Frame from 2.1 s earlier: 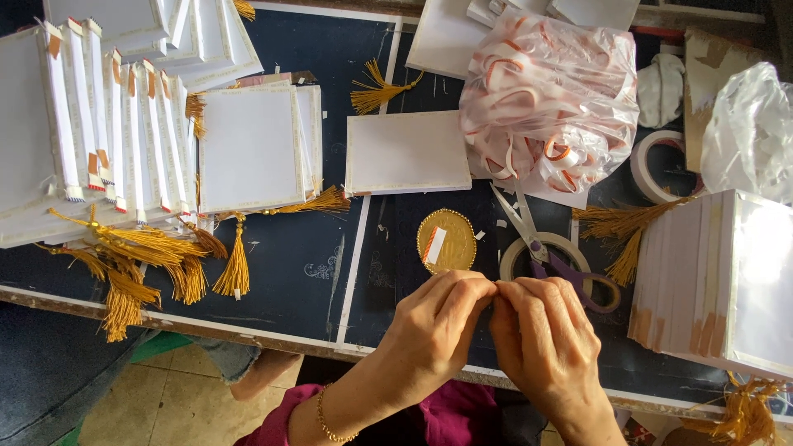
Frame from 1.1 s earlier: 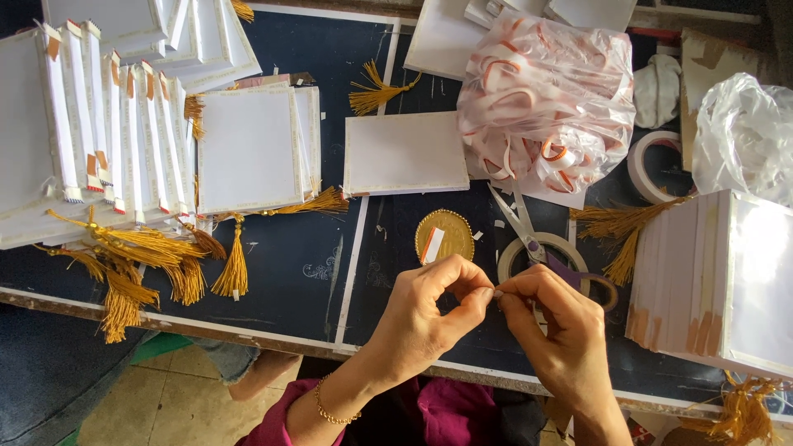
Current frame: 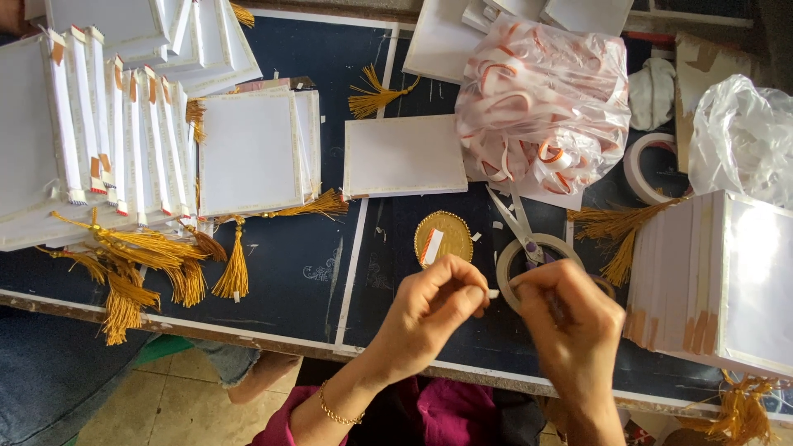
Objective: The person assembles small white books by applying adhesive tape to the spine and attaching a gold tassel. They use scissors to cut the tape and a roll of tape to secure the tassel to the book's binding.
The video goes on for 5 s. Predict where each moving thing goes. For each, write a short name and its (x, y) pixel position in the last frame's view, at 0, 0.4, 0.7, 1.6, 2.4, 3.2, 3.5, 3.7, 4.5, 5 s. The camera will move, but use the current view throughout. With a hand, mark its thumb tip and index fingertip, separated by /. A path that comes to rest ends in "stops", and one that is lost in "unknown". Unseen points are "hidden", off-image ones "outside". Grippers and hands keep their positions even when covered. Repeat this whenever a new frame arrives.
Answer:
small white book with gold tassel: (404, 156) (404, 156) (404, 156) (404, 156) (394, 141) (409, 189) (406, 190) (407, 188) (411, 192) (406, 183)
tiny red-edged tape piece: (493, 294) (467, 269) (474, 278) (468, 278) (514, 270) (509, 155) (506, 160) (500, 168) (501, 162) (487, 143)
left hand: (479, 293)/(485, 298) (453, 271)/(457, 276) (458, 289)/(470, 284) (461, 279)/(456, 282) (451, 143)/(443, 135) (462, 153)/(462, 166) (465, 159)/(467, 162) (466, 156)/(469, 160) (477, 172)/(494, 163) (453, 148)/(465, 145)
right hand: (527, 283)/(519, 296) (492, 283)/(515, 269) (476, 287)/(476, 290) (476, 279)/(479, 288) (523, 276)/(523, 284) (516, 158)/(529, 183) (511, 162)/(523, 181) (505, 164)/(515, 179) (512, 159)/(511, 173) (533, 146)/(537, 187)

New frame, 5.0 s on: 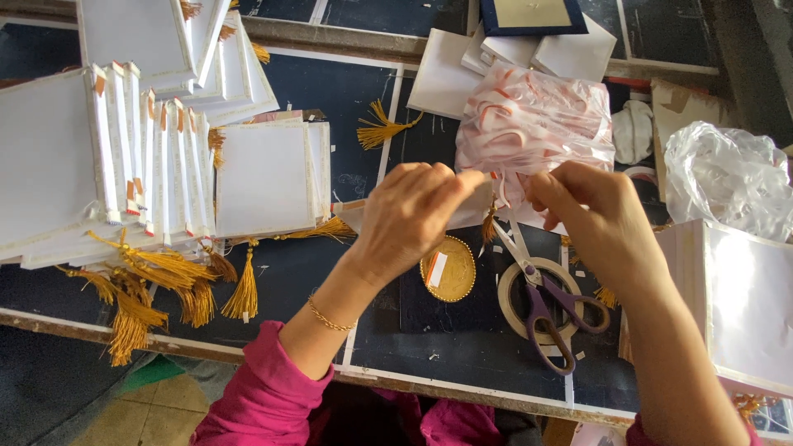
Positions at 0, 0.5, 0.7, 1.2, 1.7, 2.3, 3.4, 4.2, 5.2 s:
purple-handled scissors: (533, 274) (533, 274) (533, 274) (533, 274) (533, 274) (530, 277) (524, 296) (499, 290) (498, 292)
small white book with gold tassel: (419, 211) (479, 287) (479, 313) (390, 284) (286, 169) (297, 177) stops
white tape strip with red edge: (435, 269) (435, 269) (435, 269) (435, 269) (435, 269) (437, 264) (456, 216) (483, 246) (485, 253)
tiny red-edged tape piece: (494, 176) (472, 219) (466, 243) hidden hidden hidden hidden hidden hidden
left hand: (463, 180)/(475, 177) (456, 253)/(470, 225) (450, 272)/(461, 258) (346, 267)/(362, 263) (243, 181)/(256, 158) (445, 272)/(426, 254) (458, 213)/(455, 211) (486, 246)/(478, 241) (482, 256)/(461, 235)
right hand: (536, 180)/(539, 216) (507, 305)/(550, 341) (505, 322)/(541, 354) (518, 298)/(498, 272) (506, 324)/(498, 306) (551, 326)/(566, 302) (531, 364)/(545, 298) (480, 353)/(505, 318) (480, 358)/(500, 324)

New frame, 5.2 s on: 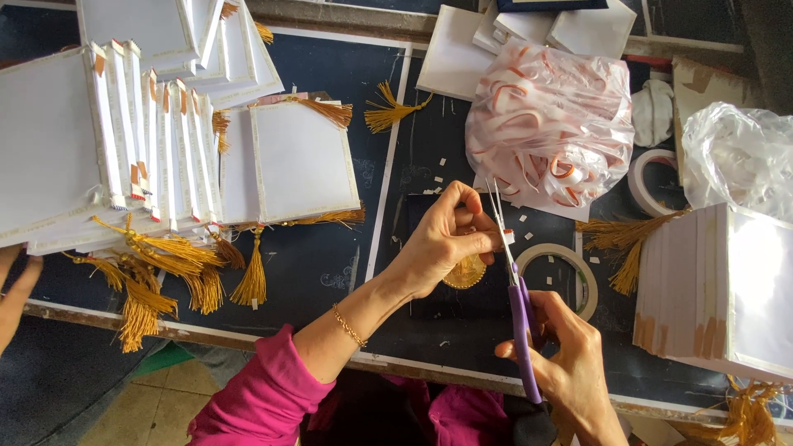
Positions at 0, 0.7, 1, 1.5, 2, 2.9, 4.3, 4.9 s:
white tape strip with red edge: (502, 237) (496, 239) (495, 243) (491, 241) (490, 235) (483, 229) (492, 234) (494, 243)
left hand: (497, 240)/(475, 219) (486, 240)/(470, 216) (486, 244)/(476, 217) (482, 241)/(473, 213) (481, 242)/(473, 214) (479, 242)/(489, 184) (481, 240)/(490, 193) (479, 239)/(487, 194)
right hand: (494, 343)/(514, 310) (490, 342)/(513, 319) (487, 341)/(515, 317) (483, 344)/(511, 315) (480, 341)/(516, 330) (484, 341)/(518, 326) (486, 346)/(517, 329) (485, 340)/(511, 318)

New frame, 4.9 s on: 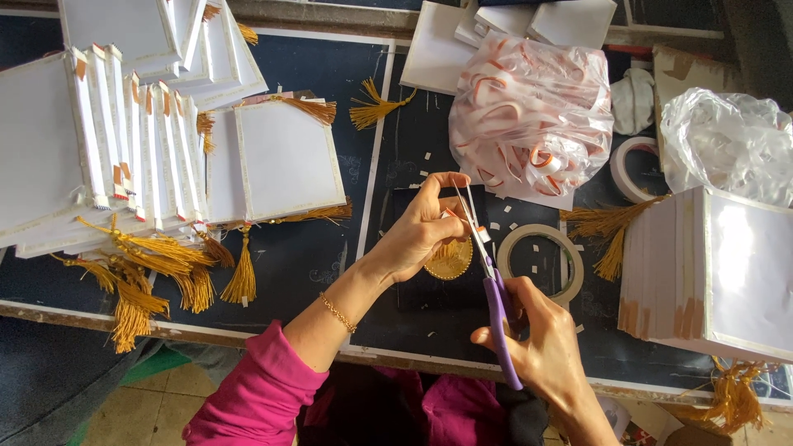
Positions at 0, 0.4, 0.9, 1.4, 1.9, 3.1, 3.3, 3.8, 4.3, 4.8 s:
purple-handled scissors: (489, 270) (490, 272) (499, 270) (502, 264) (496, 255) (540, 251) (535, 239) stops
white tape strip with red edge: (476, 233) (476, 229) (460, 223) (450, 224) stops
tiny red-edged tape piece: hidden hidden hidden (495, 225) (489, 225) (495, 226) (504, 252) (498, 254) (493, 256) (494, 259)
left hand: (462, 230)/(469, 185) (464, 232)/(473, 187) (475, 228)/(477, 187) (447, 201)/(457, 196) (485, 218)/(480, 220) (482, 227)/(496, 220) (491, 253)/(484, 232) (497, 287)/(504, 299) (485, 258)/(479, 232) (468, 272)/(498, 222)
right hand: (469, 328)/(496, 307) (467, 329)/(499, 320) (486, 318)/(495, 309) (475, 308)/(533, 289) (480, 292)/(538, 292) (554, 282)/(551, 262) (518, 268)/(514, 261) (510, 282)/(508, 286) (563, 262)/(544, 244) (508, 260)/(507, 266)

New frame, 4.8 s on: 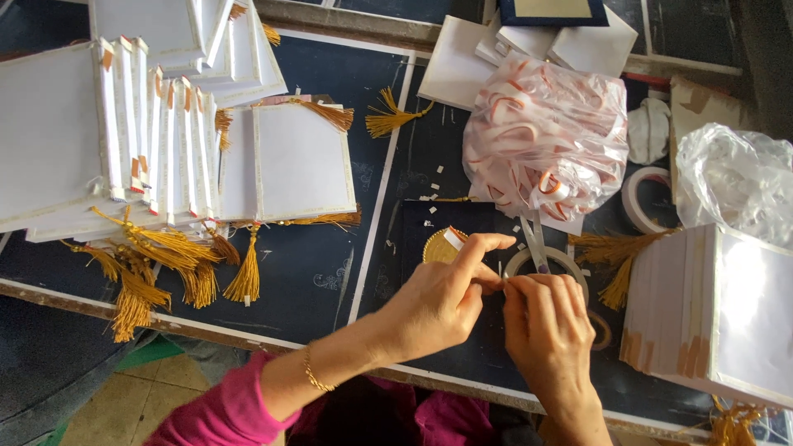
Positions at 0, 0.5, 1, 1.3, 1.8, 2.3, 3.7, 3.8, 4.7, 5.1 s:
small white book with gold tassel: (455, 64) (464, 61) (459, 34) (488, 100) (475, 254) (455, 255) (447, 258) (448, 258) (440, 252) (518, 274)
tiny red-edged tape piece: (502, 280) hidden hidden hidden (524, 263) (518, 258) (532, 242) (532, 239) (531, 235) (496, 182)
left hand: (474, 292)/(509, 244) (450, 74)/(434, 62) (438, 19)/(433, 25) (444, 92)/(453, 81) (465, 265)/(497, 242) (487, 262)/(486, 256) (493, 243)/(510, 238) (496, 241)/(516, 238) (490, 230)/(519, 217) (477, 222)/(491, 194)
right hand: (515, 282)/(513, 288) (516, 281)/(521, 289) (518, 276)/(518, 280) (532, 277)/(530, 279) (534, 274)/(528, 279) (525, 264)/(526, 256) (541, 242)/(559, 263) (542, 243)/(556, 262) (548, 248)/(546, 254) (518, 318)/(522, 294)

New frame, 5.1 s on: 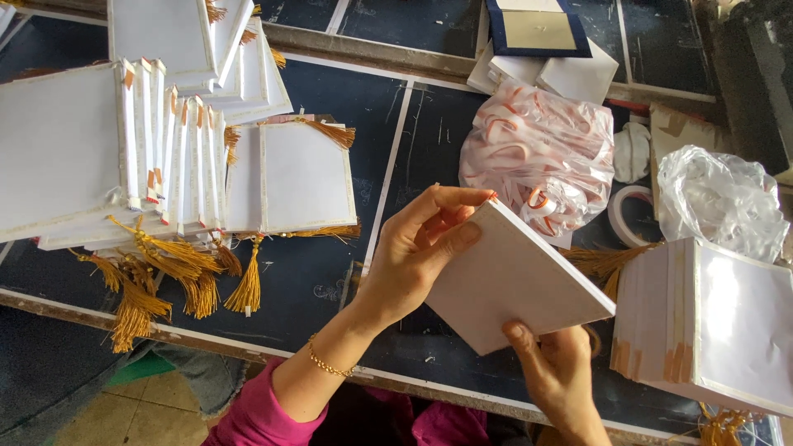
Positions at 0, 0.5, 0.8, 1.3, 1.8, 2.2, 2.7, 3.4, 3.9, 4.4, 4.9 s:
purple-handled scissors: (545, 310) (545, 310) (545, 310) (542, 283) (591, 304) (560, 301) (489, 324) (500, 318) (505, 296) (503, 288) (519, 293)
small white book with gold tassel: (514, 279) (491, 272) (434, 156) (417, 162) stops
white tape strip with red edge: (450, 249) (450, 249) (450, 249) (450, 249) (467, 244) (485, 239) (473, 241) (484, 245) (494, 262) (499, 265) (503, 268)
tiny red-edged tape piece: (492, 195) (452, 186) (361, 150) (350, 168) hidden hidden hidden hidden hidden hidden hidden
left hand: (476, 230)/(488, 205) (456, 251)/(468, 251) (420, 170)/(420, 161) (416, 185)/(407, 173) (458, 255)/(482, 251) (479, 243)/(465, 244) (470, 226)/(480, 231) (478, 241)/(496, 236) (493, 260)/(490, 255) (496, 263)/(490, 261) (499, 264)/(490, 264)
right hand: (514, 325)/(517, 302) (561, 268)/(538, 266) (550, 308)/(545, 298) (541, 349)/(566, 308) (617, 367)/(575, 331) (602, 383)/(532, 350) (527, 398)/(503, 350) (486, 383)/(512, 342) (478, 359)/(507, 322) (478, 359)/(507, 330) (487, 363)/(505, 338)

